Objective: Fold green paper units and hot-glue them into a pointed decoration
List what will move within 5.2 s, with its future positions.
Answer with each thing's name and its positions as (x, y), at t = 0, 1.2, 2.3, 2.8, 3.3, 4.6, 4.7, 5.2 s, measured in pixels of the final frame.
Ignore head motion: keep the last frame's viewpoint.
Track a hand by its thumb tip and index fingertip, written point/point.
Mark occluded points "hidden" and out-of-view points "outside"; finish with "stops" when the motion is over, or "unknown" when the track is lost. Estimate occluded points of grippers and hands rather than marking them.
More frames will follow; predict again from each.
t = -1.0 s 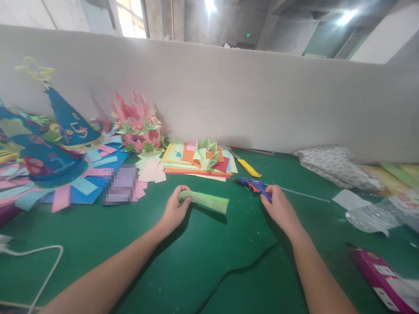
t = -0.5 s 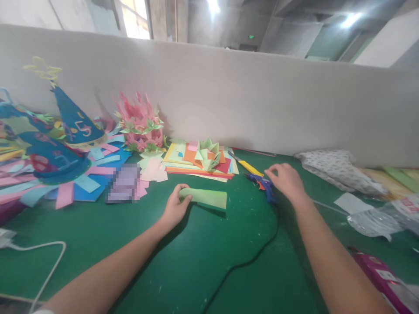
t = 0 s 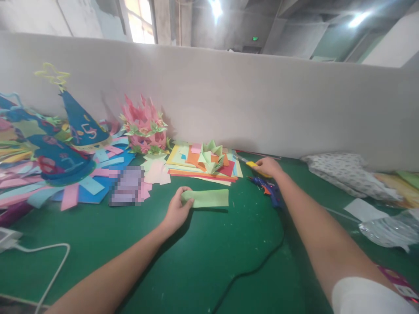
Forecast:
stack of light green paper strips: (207, 199) (221, 203) (224, 201) (225, 201) (225, 201) (225, 197) (223, 198) (222, 201)
yellow utility knife: (255, 167) (259, 208) stops
left hand: (193, 200)/(191, 194) (210, 191)/(217, 178) (219, 200)/(218, 199) (221, 202)/(217, 182) (220, 201)/(224, 181) (207, 198)/(206, 186) stops
right hand: (254, 165)/(256, 167) (234, 211)/(225, 202) (233, 208)/(232, 202) (232, 208)/(231, 197) (232, 208)/(231, 198) (236, 205)/(240, 188) (237, 205)/(240, 188) (235, 206)/(234, 190)

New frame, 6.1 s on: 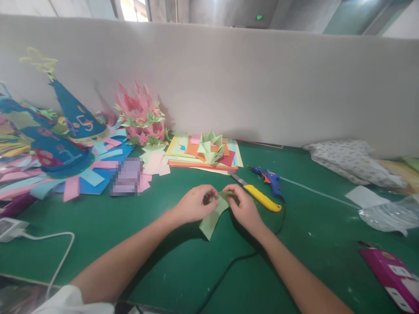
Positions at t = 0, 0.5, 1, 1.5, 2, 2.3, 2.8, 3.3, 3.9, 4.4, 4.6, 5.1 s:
stack of light green paper strips: (214, 216) (213, 218) (219, 208) (218, 214) (216, 214) (216, 216) (215, 217) (215, 216) (215, 218) (216, 222) (216, 223) (214, 220)
left hand: (212, 203)/(217, 199) (217, 198)/(213, 201) (218, 191)/(210, 197) (218, 192)/(212, 196) (217, 191)/(211, 196) (215, 187)/(211, 196) (217, 189)/(211, 198) (217, 190)/(212, 198) (218, 192)/(213, 197) (220, 196)/(216, 200) stops
right hand: (230, 196)/(224, 193) (228, 197)/(220, 194) (225, 194)/(221, 185) (225, 197)/(218, 191) (229, 200)/(220, 199) (229, 201)/(218, 202) (228, 201)/(219, 205) (230, 203)/(221, 208) (229, 194)/(222, 195) (222, 198)/(224, 205) stops

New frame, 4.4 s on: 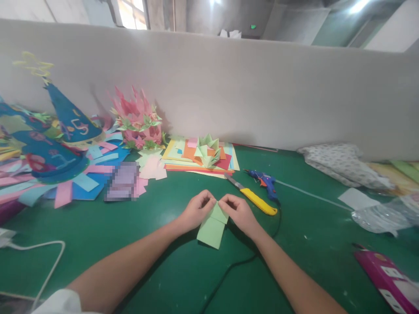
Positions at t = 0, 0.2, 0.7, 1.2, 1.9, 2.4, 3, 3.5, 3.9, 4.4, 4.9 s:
stack of light green paper strips: (213, 227) (213, 228) (211, 224) (213, 193) (223, 190) (222, 184) (227, 185) (230, 188) stops
light green paper sheet: hidden hidden hidden hidden hidden hidden hidden (215, 181) (204, 198) stops
yellow utility knife: (253, 197) (253, 197) (253, 197) (253, 197) (253, 197) (254, 194) (263, 197) (265, 201) stops
left hand: (217, 200)/(213, 205) (217, 202)/(214, 205) (217, 199)/(210, 203) (210, 193)/(202, 184) (222, 176)/(215, 169) (217, 188)/(212, 188) (217, 186)/(219, 186) (210, 184)/(206, 177) (196, 202)/(197, 203) (202, 203)/(204, 199) (202, 208)/(206, 204)
right hand: (219, 202)/(221, 209) (219, 203)/(220, 209) (220, 202)/(223, 211) (229, 193)/(227, 187) (232, 197)/(231, 193) (244, 192)/(244, 189) (262, 198)/(262, 194) (227, 214)/(219, 209) (217, 217)/(208, 215) (215, 219)/(207, 215) (215, 219)/(207, 215)

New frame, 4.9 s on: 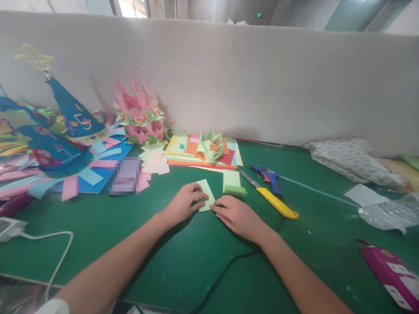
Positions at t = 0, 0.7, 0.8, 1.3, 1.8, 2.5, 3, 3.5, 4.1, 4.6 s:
yellow utility knife: (268, 196) (268, 196) (268, 196) (268, 196) (268, 196) (268, 196) (268, 195) (268, 194) (243, 203) (241, 203)
left hand: (205, 202)/(209, 199) (205, 203)/(209, 199) (205, 203)/(209, 199) (205, 203)/(207, 205) (210, 210)/(207, 206) (209, 211)/(206, 207) (210, 212)/(206, 207) (207, 205)/(207, 200) (209, 213)/(205, 197) (209, 212)/(209, 202)
right hand: (217, 214)/(209, 209) (209, 221)/(202, 214) (217, 216)/(210, 213) (251, 198)/(248, 202) (230, 209)/(222, 201) (245, 197)/(238, 178) (254, 179)/(240, 177) (266, 194)/(264, 180) (247, 203)/(236, 198) (237, 205)/(229, 195)

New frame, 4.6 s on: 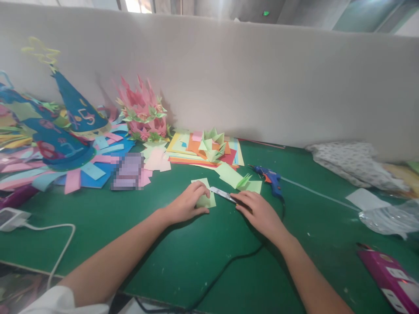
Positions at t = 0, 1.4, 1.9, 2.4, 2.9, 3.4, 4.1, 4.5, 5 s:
light green paper sheet: (205, 194) (205, 197) (205, 197) (205, 197) (206, 197) (197, 180) (198, 181) (197, 179) (192, 174)
yellow utility knife: (241, 202) (240, 207) (242, 208) (238, 209) (235, 211) (232, 212) stops
left hand: (209, 210)/(209, 200) (206, 198)/(206, 200) (205, 198)/(206, 201) (205, 199)/(206, 200) (205, 198)/(206, 200) (198, 188)/(198, 182) (194, 183)/(192, 186) (196, 190)/(195, 192) (197, 188)/(198, 177)
right hand: (237, 204)/(229, 194) (236, 206)/(221, 205) (238, 207)/(222, 206) (234, 209)/(218, 208) (231, 210)/(216, 209) (232, 213)/(218, 211) (244, 196)/(236, 188) (252, 189)/(242, 174) (251, 188)/(246, 188)

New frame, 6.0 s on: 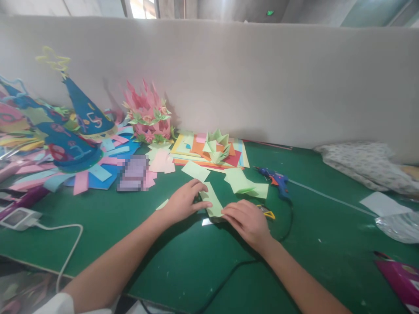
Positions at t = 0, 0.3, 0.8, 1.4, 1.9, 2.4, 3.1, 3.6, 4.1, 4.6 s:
yellow utility knife: (237, 216) (237, 216) (248, 215) (256, 212) stops
left hand: (210, 202)/(207, 193) (207, 200)/(211, 190) (200, 190)/(204, 185) (210, 204)/(210, 195) (206, 203)/(209, 195) (214, 210)/(215, 203) (210, 204)/(207, 199) (209, 204)/(209, 198) (212, 205)/(214, 208) (211, 206)/(213, 206)
right hand: (227, 214)/(221, 213) (224, 216)/(218, 210) (236, 214)/(237, 210) (227, 217)/(219, 219) (219, 212)/(225, 219) (219, 212)/(224, 217) (216, 225)/(207, 217) (215, 225)/(207, 217) (211, 229)/(203, 219) (227, 215)/(228, 223)

